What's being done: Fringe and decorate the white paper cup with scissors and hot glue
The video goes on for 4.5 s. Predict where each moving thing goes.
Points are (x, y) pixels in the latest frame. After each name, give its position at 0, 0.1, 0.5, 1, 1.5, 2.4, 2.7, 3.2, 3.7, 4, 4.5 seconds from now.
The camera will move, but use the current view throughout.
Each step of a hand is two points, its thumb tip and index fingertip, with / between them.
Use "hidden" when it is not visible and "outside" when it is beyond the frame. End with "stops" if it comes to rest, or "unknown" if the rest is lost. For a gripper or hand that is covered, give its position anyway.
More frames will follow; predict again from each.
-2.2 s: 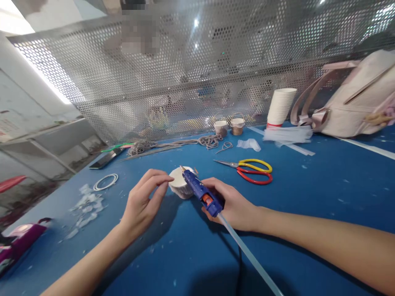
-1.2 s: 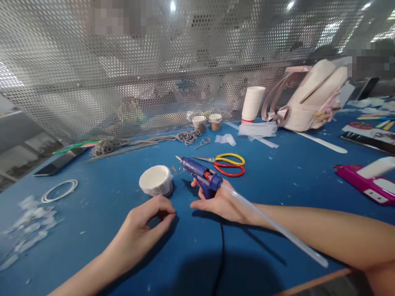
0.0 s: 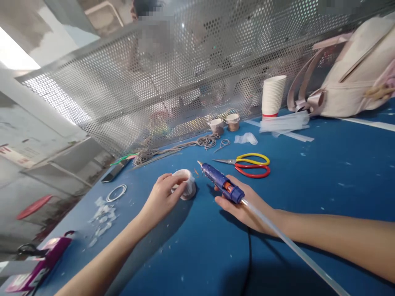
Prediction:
blue hot glue gun: (221, 183) (222, 185) (220, 203) (221, 207) (213, 212) (214, 203) (214, 203) (216, 201) (215, 204) (212, 207) (214, 207)
fringed white paper cup: (185, 184) (184, 183) (186, 191) (189, 193) (191, 191) (190, 195) stops
left hand: (186, 183)/(190, 183) (183, 178)/(185, 178) (177, 180)/(181, 180) (184, 194)/(186, 191) (181, 192)/(185, 190) (181, 194)/(187, 189) (181, 193)/(186, 188) (180, 193)/(185, 188) (184, 199)/(189, 188) (184, 202)/(190, 188) (179, 195)/(190, 189)
right hand: (216, 198)/(219, 192) (217, 200)/(220, 194) (219, 212)/(219, 207) (222, 218)/(222, 212) (217, 219)/(216, 217) (215, 213)/(221, 215) (216, 214)/(223, 215) (218, 211)/(225, 213) (215, 213)/(223, 215) (214, 217)/(224, 219) (215, 216)/(224, 218)

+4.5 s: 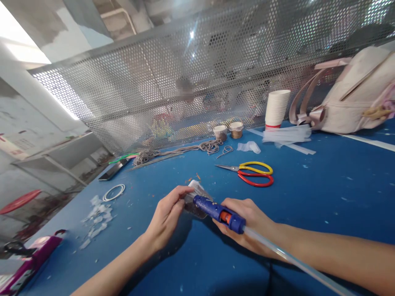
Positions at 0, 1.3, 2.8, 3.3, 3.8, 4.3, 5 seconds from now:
blue hot glue gun: (217, 213) (209, 173) (225, 183) (232, 183) (232, 184) (230, 186) (222, 215)
fringed white paper cup: (196, 198) (201, 202) (203, 198) (207, 201) (199, 192) (200, 194) (193, 200)
left hand: (182, 198)/(194, 193) (193, 204)/(193, 198) (205, 212)/(200, 205) (204, 208)/(205, 208) (202, 209)/(200, 194) (199, 193)/(196, 196) (181, 191)/(182, 189)
right hand: (219, 223)/(228, 225) (200, 193)/(206, 186) (215, 210)/(223, 193) (219, 207)/(230, 194) (220, 209)/(228, 195) (222, 205)/(229, 199) (226, 230)/(226, 226)

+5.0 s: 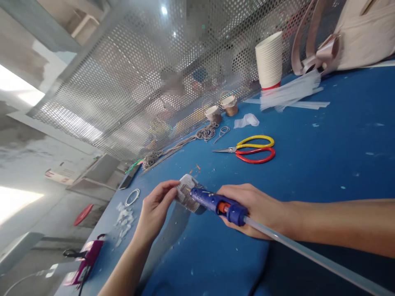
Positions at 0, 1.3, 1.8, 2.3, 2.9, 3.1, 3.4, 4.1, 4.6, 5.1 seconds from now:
blue hot glue gun: (217, 204) (215, 210) (217, 212) (225, 202) (226, 202) (226, 201) (225, 196) (223, 190) (222, 189) (222, 207)
fringed white paper cup: (191, 193) (192, 195) (191, 195) (190, 196) (191, 197) (190, 198) (192, 198) (195, 200) (196, 200) (186, 192)
left hand: (176, 188)/(179, 184) (180, 203)/(187, 192) (180, 203)/(187, 193) (183, 203)/(186, 197) (192, 208)/(194, 200) (194, 210)/(190, 202) (201, 217)/(194, 204) (199, 238)/(203, 225) (191, 208)/(195, 208) (171, 190)/(177, 200)
right hand: (223, 218)/(222, 214) (222, 223)/(226, 221) (225, 224)/(228, 223) (225, 217)/(235, 218) (225, 215)/(234, 216) (225, 215)/(235, 215) (225, 210)/(236, 211) (225, 203)/(231, 205) (224, 203)/(232, 206) (228, 222)/(226, 218)

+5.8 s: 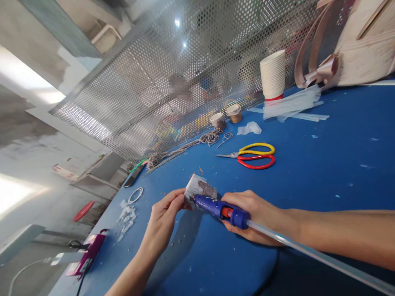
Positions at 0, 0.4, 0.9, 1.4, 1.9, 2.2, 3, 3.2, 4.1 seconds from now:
blue hot glue gun: (220, 210) (220, 211) (220, 211) (222, 212) (225, 197) (224, 198) (225, 197) (225, 195) (226, 192)
left hand: (184, 195)/(192, 193) (186, 197)/(193, 194) (187, 197)/(193, 194) (185, 196)/(192, 194) (187, 199)/(191, 200) (190, 205)/(192, 203) (199, 205)/(191, 211) (207, 215)/(196, 202) (190, 206)/(192, 202)
right hand: (226, 224)/(225, 220) (227, 223)/(228, 221) (223, 220)/(229, 221) (229, 223)/(232, 222) (224, 209)/(234, 210) (225, 210)/(234, 212) (225, 210)/(235, 211) (224, 209)/(234, 210) (224, 204)/(233, 206)

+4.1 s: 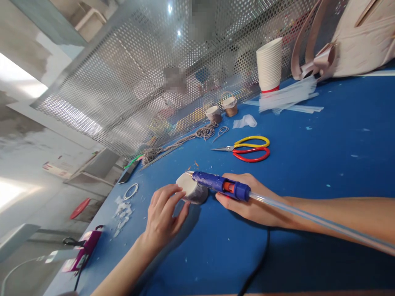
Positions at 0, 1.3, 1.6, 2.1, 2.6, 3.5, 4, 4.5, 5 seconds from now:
blue hot glue gun: (220, 185) (228, 210) (230, 206) (230, 193) (229, 177) stops
fringed white paper cup: (192, 188) (191, 188) (190, 188) (192, 186) (194, 184) (193, 185) (195, 184) (193, 180) (192, 179)
left hand: (184, 200)/(187, 197) (179, 199)/(186, 196) (184, 200)/(187, 195) (194, 197)/(190, 191) (194, 191)/(194, 189) (182, 198)/(184, 187) (194, 188)/(195, 186) (193, 187)/(193, 181) (194, 189)/(193, 182)
right hand: (218, 197)/(227, 198) (234, 223)/(236, 220) (231, 218)/(236, 217) (228, 203)/(236, 206) (228, 188)/(241, 193) (226, 190)/(234, 194) stops

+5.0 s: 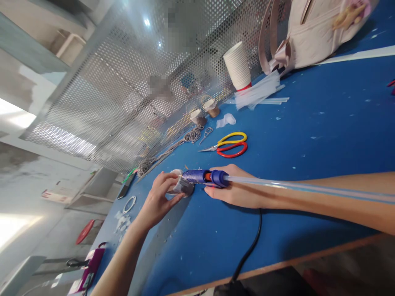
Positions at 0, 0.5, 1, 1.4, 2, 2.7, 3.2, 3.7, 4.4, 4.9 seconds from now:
blue hot glue gun: (206, 178) (205, 177) (205, 178) (206, 183) (205, 196) (205, 197) (205, 196) (205, 197) (207, 195) (208, 182)
fringed white paper cup: (181, 183) (182, 183) (180, 184) (180, 182) (186, 189) (187, 190) (186, 190) (187, 190) (185, 191) (188, 193)
left hand: (184, 193)/(182, 186) (182, 187)/(182, 190) (186, 196)/(180, 178) (174, 183)/(177, 189) (171, 184)/(174, 198) (173, 186)/(178, 199) (173, 187)/(178, 199) (174, 187)/(179, 200) (171, 188)/(179, 196) (179, 199)/(178, 196)
right hand: (208, 189)/(214, 191) (207, 189)/(215, 192) (209, 190)/(214, 192) (209, 194)/(215, 195) (212, 206)/(212, 204) (212, 208)/(214, 206) (211, 206)/(215, 205) (212, 207)/(214, 206) (213, 207)/(217, 205) (208, 194)/(218, 193)

